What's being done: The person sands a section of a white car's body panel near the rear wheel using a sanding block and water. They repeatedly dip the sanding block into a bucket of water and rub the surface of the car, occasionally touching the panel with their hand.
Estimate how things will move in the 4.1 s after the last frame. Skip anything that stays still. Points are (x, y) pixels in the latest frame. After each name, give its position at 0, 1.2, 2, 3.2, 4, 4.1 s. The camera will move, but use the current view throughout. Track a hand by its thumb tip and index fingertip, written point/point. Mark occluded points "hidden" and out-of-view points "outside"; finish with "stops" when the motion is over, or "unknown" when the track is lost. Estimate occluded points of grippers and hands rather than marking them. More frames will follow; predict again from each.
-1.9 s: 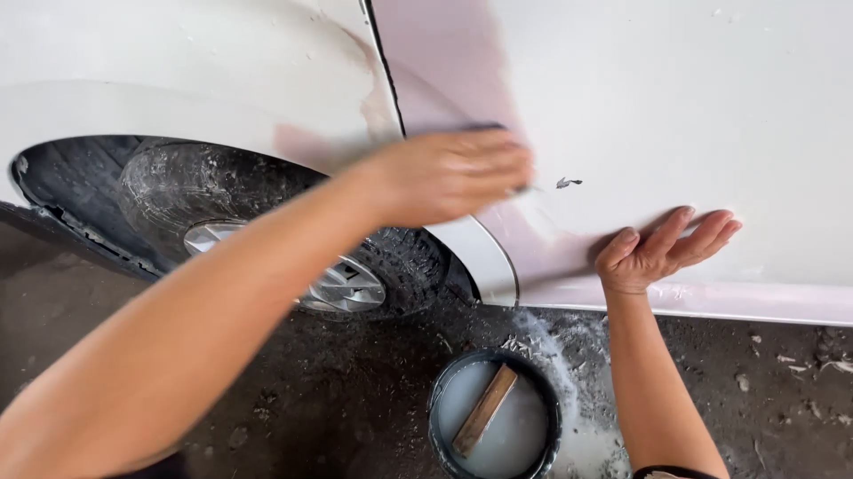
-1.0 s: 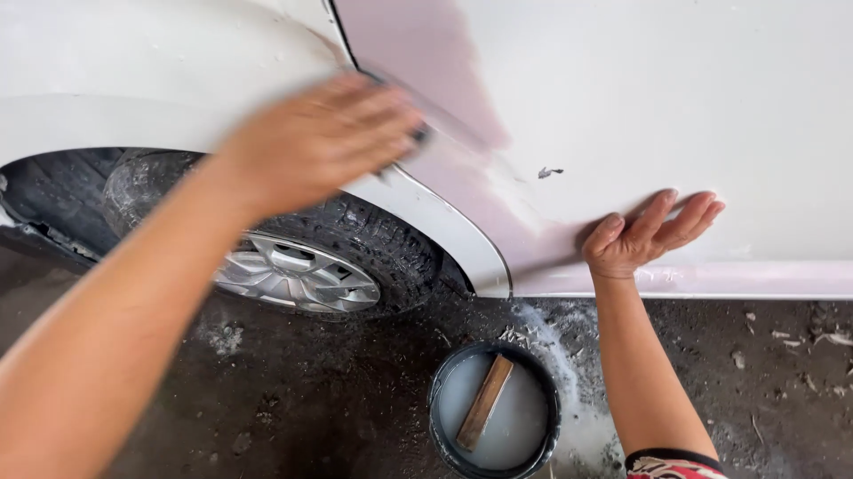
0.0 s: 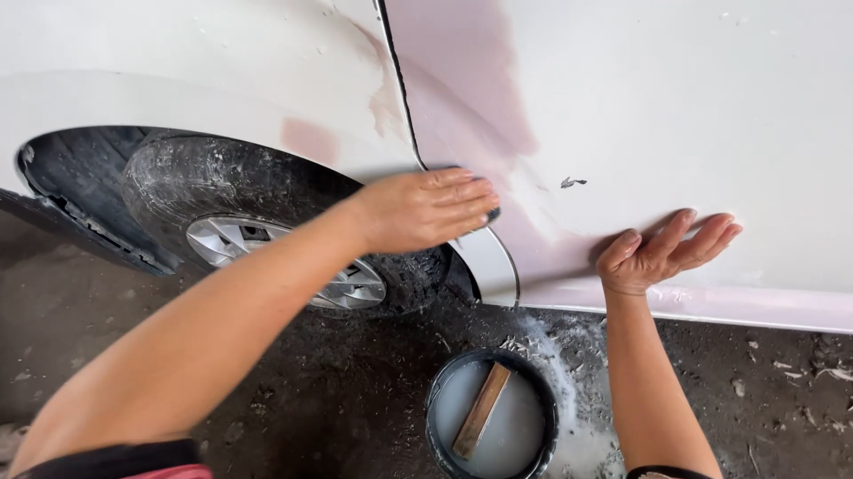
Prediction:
small black sanding block: (469, 202) (388, 89) (458, 119) (479, 147) (512, 164) (488, 143)
worn whitish-gray sandpaper: (475, 205) (397, 91) (464, 123) (485, 151) (518, 167) (494, 147)
left hand: (461, 211)/(485, 191) (387, 117)/(431, 94) (444, 139)/(488, 131) (453, 148)/(496, 126) (488, 167)/(527, 147) (486, 162)/(516, 134)

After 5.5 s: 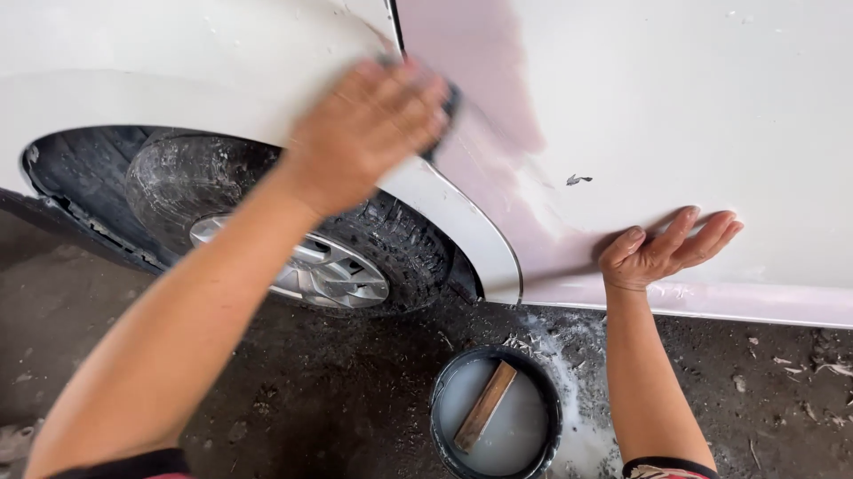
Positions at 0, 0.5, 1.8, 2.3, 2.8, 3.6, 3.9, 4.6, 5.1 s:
small black sanding block: (424, 105) (458, 189) (496, 165) (452, 130) (508, 385) (365, 399) (365, 388) (369, 395) (375, 394)
worn whitish-gray sandpaper: (429, 109) (464, 192) (501, 169) (457, 134) (511, 386) (368, 400) (368, 389) (371, 397) (377, 396)
left hand: (426, 142)/(462, 117) (439, 186)/(473, 173) (477, 175)/(511, 153) (455, 167)/(469, 165) (490, 407)/(515, 394) (359, 436)/(373, 390) (359, 419)/(372, 378) (362, 428)/(375, 391) (370, 425)/(381, 389)
right hand: (645, 231)/(694, 208) (641, 232)/(691, 211) (636, 236)/(684, 215) (634, 233)/(683, 211) (625, 228)/(678, 209) (481, 380)/(475, 382) (387, 64)/(394, 65) (461, 216)/(448, 157) (412, 109)/(417, 7)

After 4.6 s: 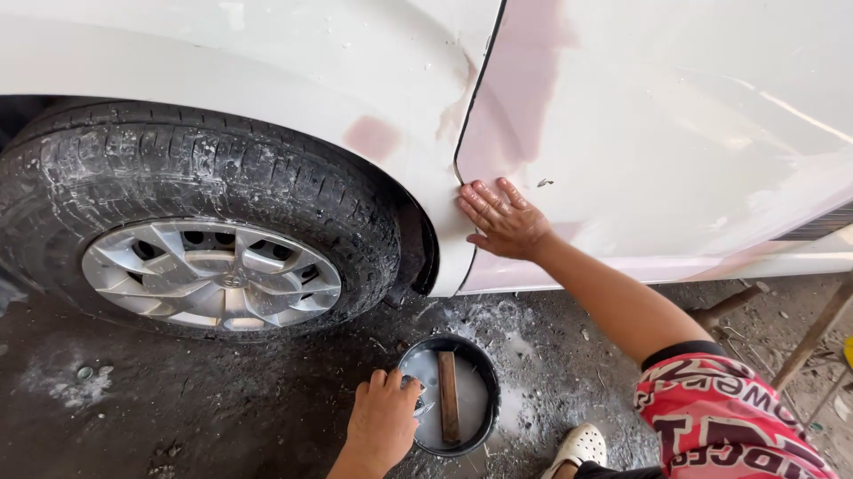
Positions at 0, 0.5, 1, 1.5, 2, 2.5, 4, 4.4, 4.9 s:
small black sanding block: (411, 394) (415, 398) (473, 446) (496, 472) (488, 471) (502, 455) (527, 334) (494, 356) (481, 350)
worn whitish-gray sandpaper: (413, 395) (415, 394) (442, 434) (462, 455) (448, 446) (462, 437) (483, 354) (433, 364) (399, 370)
left hand: (414, 424)/(415, 389) (417, 421)/(414, 388) (455, 452)/(430, 418) (449, 428)/(450, 449) (451, 449)/(442, 431) (445, 420)/(439, 424) (461, 368)/(458, 375) (439, 363)/(434, 362) (389, 371)/(397, 375)
right hand: (464, 230)/(457, 185) (467, 149)/(495, 86) (456, 411)/(438, 422) (452, 468)/(455, 437) outside/(461, 419) (466, 462)/(468, 408) (495, 360)/(504, 335) (447, 395)/(445, 366) (447, 367)/(447, 366)

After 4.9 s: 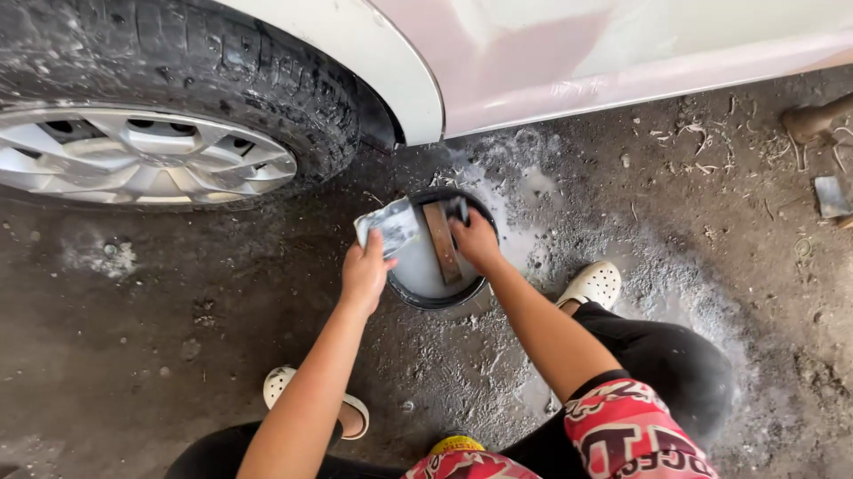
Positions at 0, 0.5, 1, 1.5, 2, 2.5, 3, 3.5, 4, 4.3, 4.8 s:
small black sanding block: (457, 210) (397, 260) stops
worn whitish-gray sandpaper: (388, 226) (390, 240) (391, 225) (397, 231) (405, 226) (434, 256) (415, 243) (407, 246) (407, 247) (411, 252) (408, 256)
long wooden block: (441, 242) (441, 215) (466, 231) (454, 265) (446, 269) (461, 262) (451, 255) (437, 262) (434, 265) (437, 267) (435, 274)
left hand: (373, 231)/(390, 231) (377, 237)/(387, 232) (368, 225)/(384, 217) (383, 241)/(387, 226) (386, 236)/(398, 218) (413, 249)/(434, 248) (403, 243)/(411, 227) (410, 246)/(424, 235) (411, 247)/(426, 253) (413, 248)/(429, 255) (410, 250)/(424, 246)
right hand: (449, 217)/(455, 213) (438, 236)/(449, 200) (468, 228)/(460, 228) (437, 275)/(451, 231) (429, 274)/(440, 239) (450, 262)/(448, 243) (439, 267)/(469, 217) (430, 262)/(432, 231) (439, 262)/(439, 233) stops

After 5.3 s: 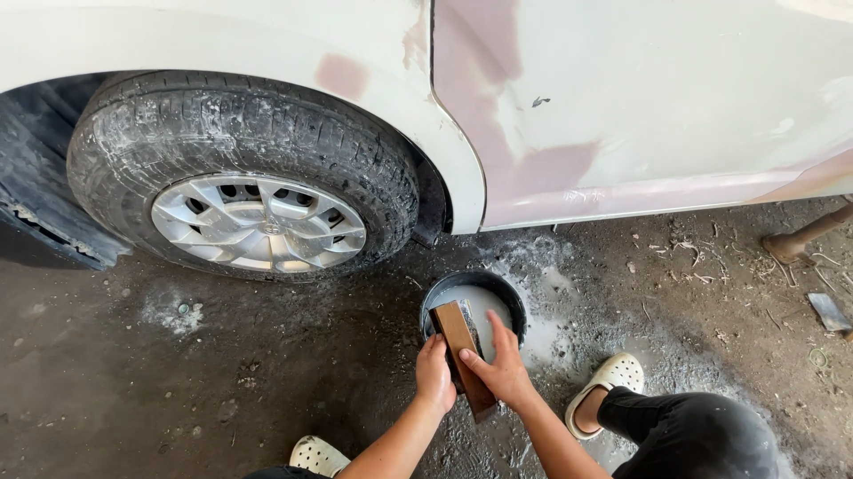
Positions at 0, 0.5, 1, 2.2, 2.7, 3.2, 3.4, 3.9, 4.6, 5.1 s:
worn whitish-gray sandpaper: (444, 341) (435, 334) (433, 331) (428, 348) (431, 346) (433, 345) (441, 338) (467, 337) hidden hidden
long wooden block: (464, 359) (459, 355) (460, 356) (426, 363) (428, 361) (429, 361) (438, 351) (463, 350) (470, 351) (474, 352)
dark gray sandpaper sheet: hidden hidden hidden hidden hidden hidden (492, 322) (485, 296) (471, 328) (467, 322)
left hand: (439, 335)/(452, 330) (433, 335)/(447, 327) (434, 333)/(448, 327) (420, 331)/(427, 336) (424, 328)/(430, 330) (424, 325)/(429, 326) (435, 319)/(437, 321) (456, 317)/(468, 320) (448, 318)/(466, 319) (449, 320)/(467, 321)
right hand: (467, 352)/(486, 316) (462, 346)/(472, 317) (459, 346)/(471, 317) (490, 327)/(495, 317) (471, 342)/(477, 330) (475, 331)/(474, 318) (507, 319)/(508, 294) (497, 309)/(497, 294) (487, 312)/(486, 315) (482, 308)/(501, 286)

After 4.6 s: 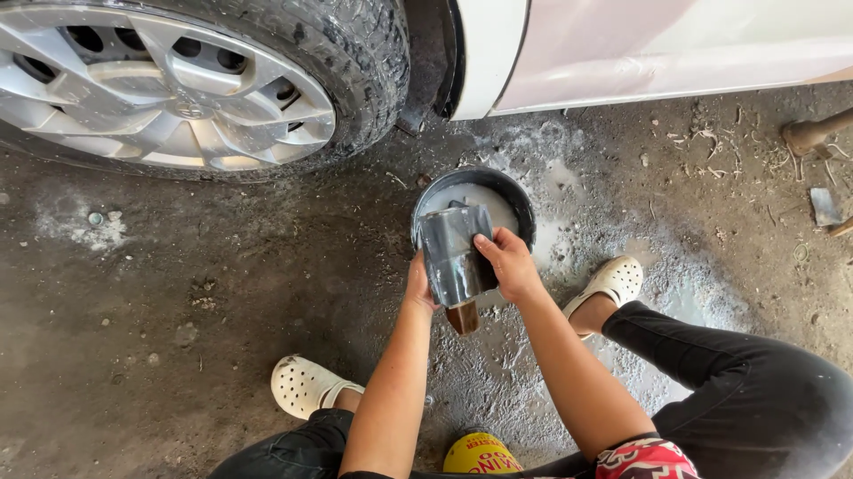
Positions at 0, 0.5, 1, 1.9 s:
long wooden block: (454, 277) (458, 277) (464, 272) (407, 290)
dark gray sandpaper sheet: (457, 253) (452, 247) (457, 238) (410, 267)
left hand: (428, 240)/(449, 240) (428, 242)/(449, 240) (437, 235)/(464, 227) (404, 250)/(398, 241)
right hand: (479, 236)/(476, 239) (475, 234)/(500, 205) (455, 247)/(473, 218) (447, 277)/(461, 251)

